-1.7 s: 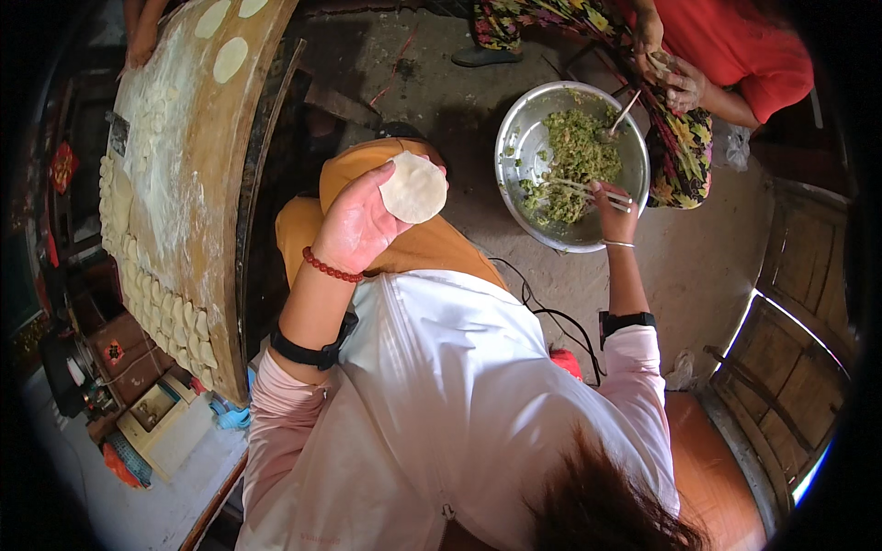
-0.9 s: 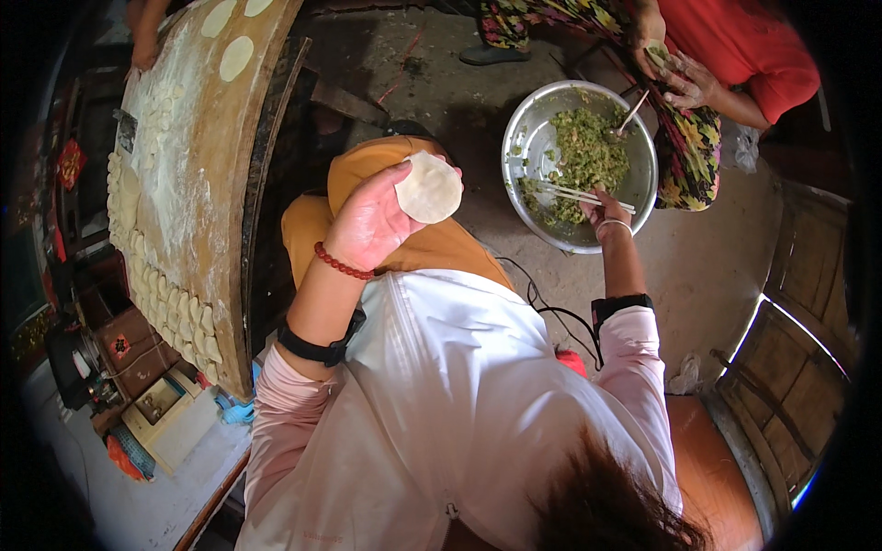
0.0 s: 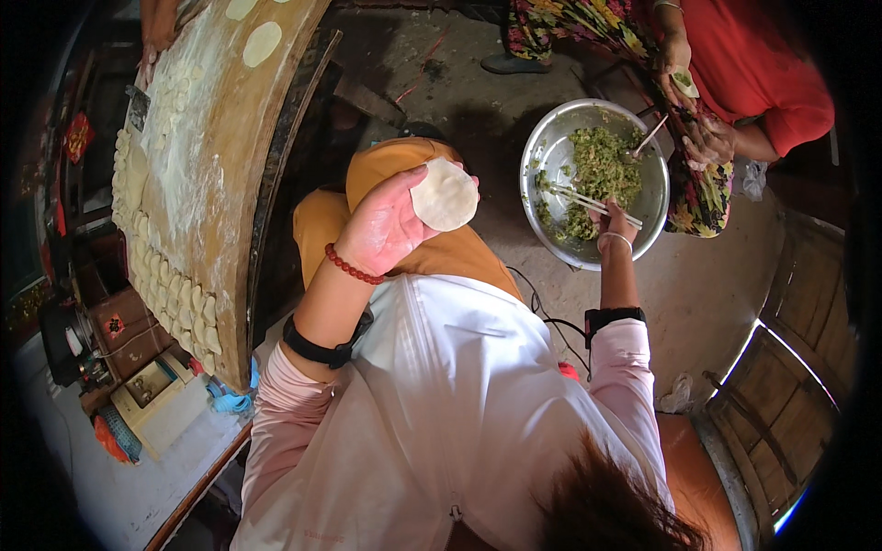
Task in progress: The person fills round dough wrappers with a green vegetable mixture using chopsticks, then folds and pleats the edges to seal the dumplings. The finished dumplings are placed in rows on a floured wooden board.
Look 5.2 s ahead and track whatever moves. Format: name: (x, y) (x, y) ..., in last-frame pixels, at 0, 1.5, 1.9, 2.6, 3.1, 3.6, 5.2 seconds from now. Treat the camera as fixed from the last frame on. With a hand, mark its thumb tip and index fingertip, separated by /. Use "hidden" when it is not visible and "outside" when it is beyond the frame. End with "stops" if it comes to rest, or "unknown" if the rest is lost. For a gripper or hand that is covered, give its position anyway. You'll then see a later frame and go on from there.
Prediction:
round dumpling wrapper: (444, 194) (445, 214) (432, 224) (418, 207) (434, 198) (440, 198) (431, 194)
pair of white chopsticks: (595, 205) (553, 273) (552, 241) (617, 225) (602, 239) (592, 220) (595, 202)
left hand: (418, 164)/(457, 165) (396, 166)/(459, 174) (381, 174)/(447, 178) (365, 169)/(422, 172) (384, 158)/(439, 165) (393, 160)/(447, 166) (385, 157)/(438, 163)
right hand: (611, 195)/(606, 201) (593, 309)/(606, 274) (634, 234)/(611, 226) (634, 210)/(627, 214) (615, 229)/(610, 232) (608, 214)/(602, 216) (610, 193)/(606, 195)

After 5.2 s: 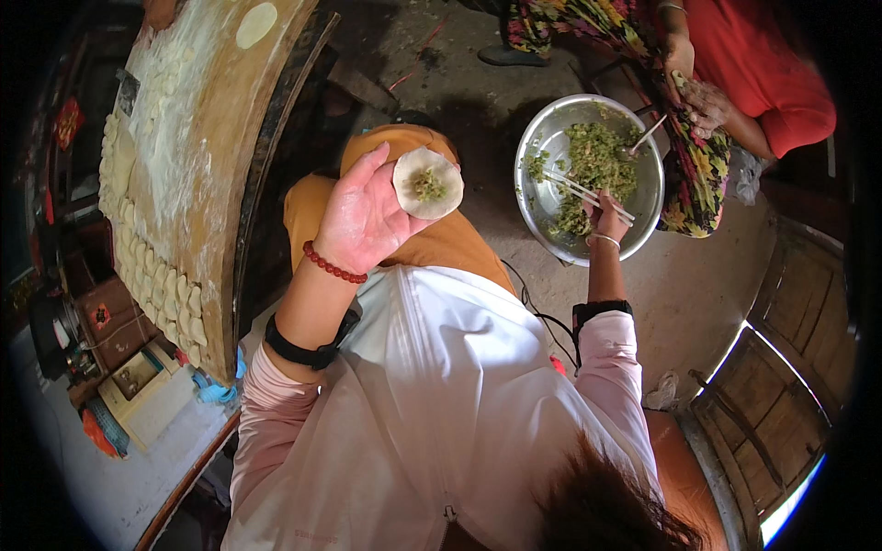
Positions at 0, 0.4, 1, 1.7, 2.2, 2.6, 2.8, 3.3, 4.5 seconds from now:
round dumpling wrapper: (427, 183) (433, 183) (449, 196) (384, 219) (390, 224) (400, 227) stops
pair of white chopsticks: (588, 197) (584, 202) (595, 208) (537, 252) (531, 215) (537, 204) (541, 208) (548, 221) (543, 219)
left hand: (380, 143)/(435, 151) (387, 139)/(442, 149) (406, 148)/(460, 159) (330, 177)/(394, 172) (331, 178)/(400, 180) (341, 178)/(416, 182) (341, 179)/(419, 186) stops
right hand: (603, 189)/(599, 190) (604, 201)/(600, 199) (656, 214)/(642, 206) (633, 298)/(629, 262) (616, 199)/(592, 196) (622, 186)/(600, 186) (626, 192)/(604, 192) (638, 198)/(615, 199) (627, 199)/(603, 200)

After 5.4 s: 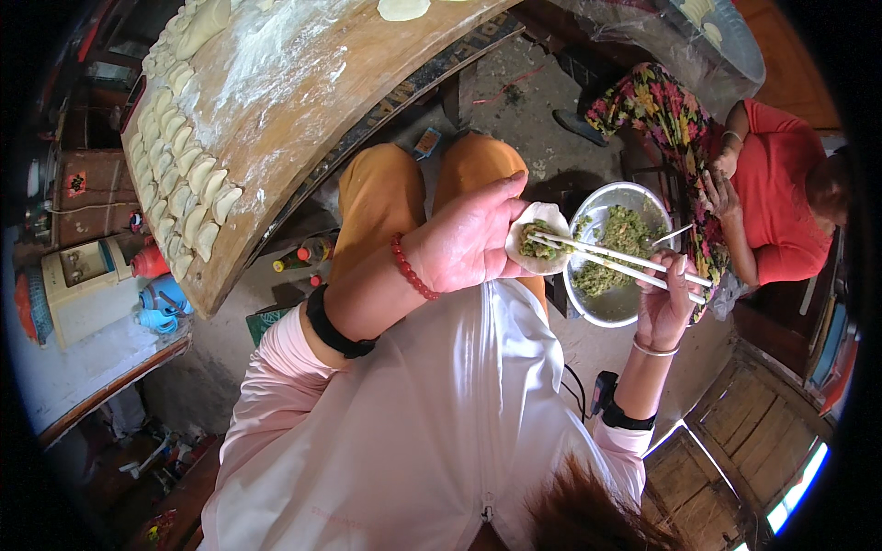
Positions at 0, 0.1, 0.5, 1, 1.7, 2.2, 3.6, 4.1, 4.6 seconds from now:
round dumpling wrapper: (539, 238) (536, 238) (513, 226) (516, 219) (551, 272) (556, 289) (571, 246) (565, 262) (568, 266)
pair of white chopsticks: (622, 263) (624, 263) (621, 277) (576, 279) (606, 309) (606, 309) (606, 309) hidden hidden
left hand: (519, 171)/(563, 216) (517, 175)/(559, 214) (507, 201)/(534, 206) (507, 188)/(533, 194) (548, 252)/(570, 255) (558, 317)/(583, 264) (552, 272)/(570, 223) (554, 283)/(569, 230) (556, 288)/(567, 234)
right hand: (684, 262)/(668, 261) (690, 263)/(675, 260) (618, 265)/(621, 266) (560, 311)/(575, 276) (552, 312)/(566, 302) (562, 293)/(589, 280) (555, 279)/(597, 247) (573, 285)/(593, 269) (559, 286)/(590, 244)

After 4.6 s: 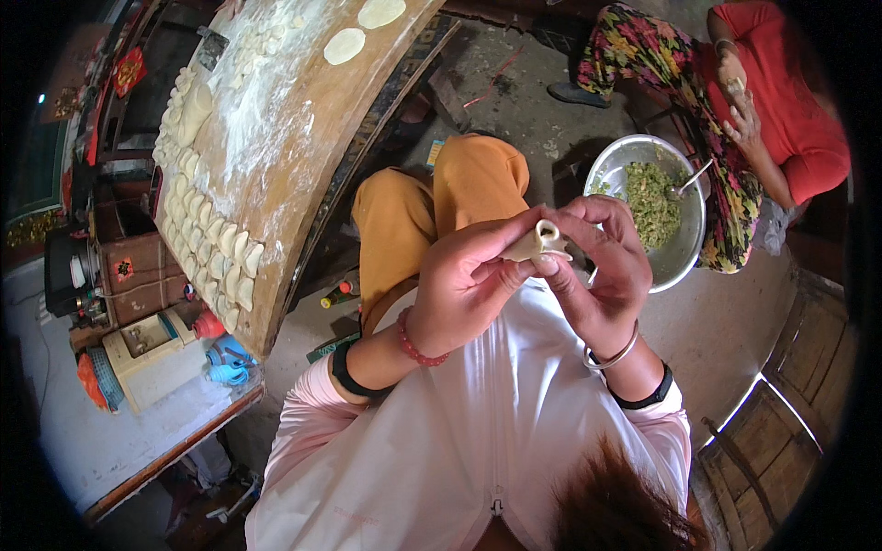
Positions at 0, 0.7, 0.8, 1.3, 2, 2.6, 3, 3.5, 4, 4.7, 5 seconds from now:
round dumpling wrapper: (539, 242) (533, 268) (530, 271) (523, 272) (518, 269) (519, 271) (525, 272) (527, 254) (541, 224) (526, 250) (517, 252)
left hand: (534, 267)/(535, 209) (527, 287)/(541, 234) (527, 293)/(541, 238) (531, 294)/(543, 245) (532, 290)/(542, 244) (521, 298)/(540, 239) (523, 294)/(547, 243) (523, 267)/(539, 226) (526, 260)/(515, 211) (515, 261)/(516, 246) (520, 287)/(503, 237)
right hand: (533, 265)/(551, 213) (531, 294)/(544, 240) (532, 293)/(541, 248) (542, 295)/(546, 261) (545, 277)/(545, 263) (582, 273)/(586, 257) (563, 294)/(572, 279) (566, 263)/(559, 209) (539, 245)/(552, 193) (519, 274)/(524, 221) (511, 276)/(507, 230)

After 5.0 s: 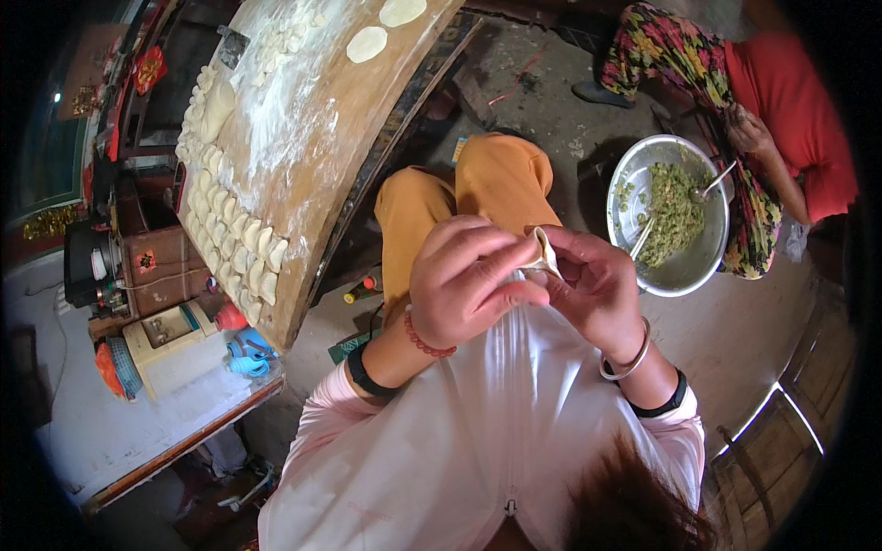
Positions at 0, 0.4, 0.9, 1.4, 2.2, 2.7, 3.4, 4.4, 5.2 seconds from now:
round dumpling wrapper: (542, 253) (545, 264) (530, 279) (529, 290) (529, 279) (520, 276) (516, 269) (518, 285) (491, 247)
left hand: (543, 289)/(528, 238) (540, 278)/(545, 247) (537, 306)/(533, 262) (525, 309)/(524, 288) (520, 326)/(519, 268) (507, 286)/(509, 276) (510, 294)/(492, 256) (505, 256)/(533, 257) (465, 235)/(493, 222)
right hand: (535, 277)/(532, 230) (538, 281)/(528, 243) (535, 301)/(522, 267) (528, 314)/(513, 278) (530, 301)/(518, 259) (525, 302)/(511, 257) (520, 293)/(511, 245) (534, 292)/(529, 260) (550, 247)/(553, 219)

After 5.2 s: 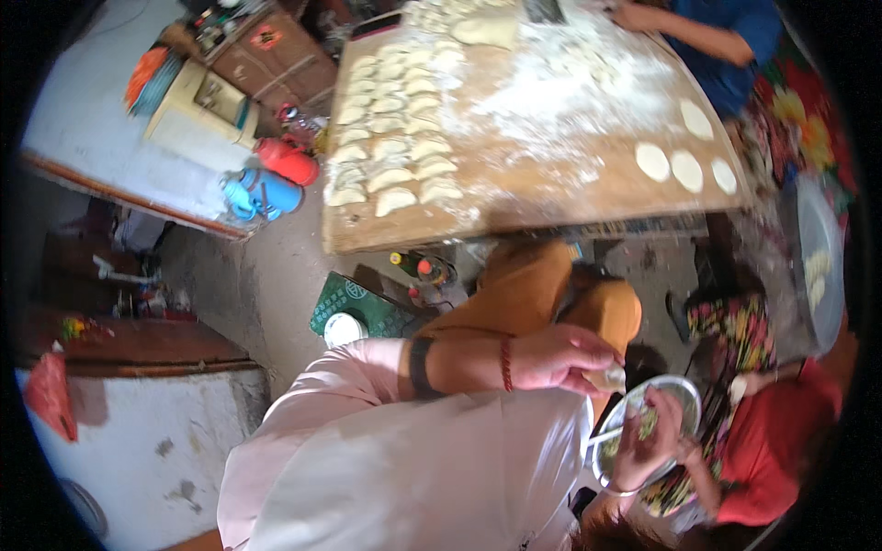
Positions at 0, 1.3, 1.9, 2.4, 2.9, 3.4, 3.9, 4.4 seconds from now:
round dumpling wrapper: (611, 376) (590, 355) (567, 324) (575, 334) (577, 335) (583, 335) (581, 340) (563, 280)
left hand: (609, 356)/(621, 363) (588, 368)/(610, 343) (558, 345)/(583, 307) (560, 355)/(587, 310) (565, 355)/(590, 308) (573, 356)/(598, 310) (564, 358)/(595, 316) (564, 297)/(575, 261)
right hand: (631, 405)/(648, 393) (606, 363)/(610, 354) (587, 353)/(593, 341) (588, 350)/(594, 339) (605, 358)/(615, 353) (596, 355)/(606, 348) (592, 354)/(601, 344) (661, 349)/(663, 355)

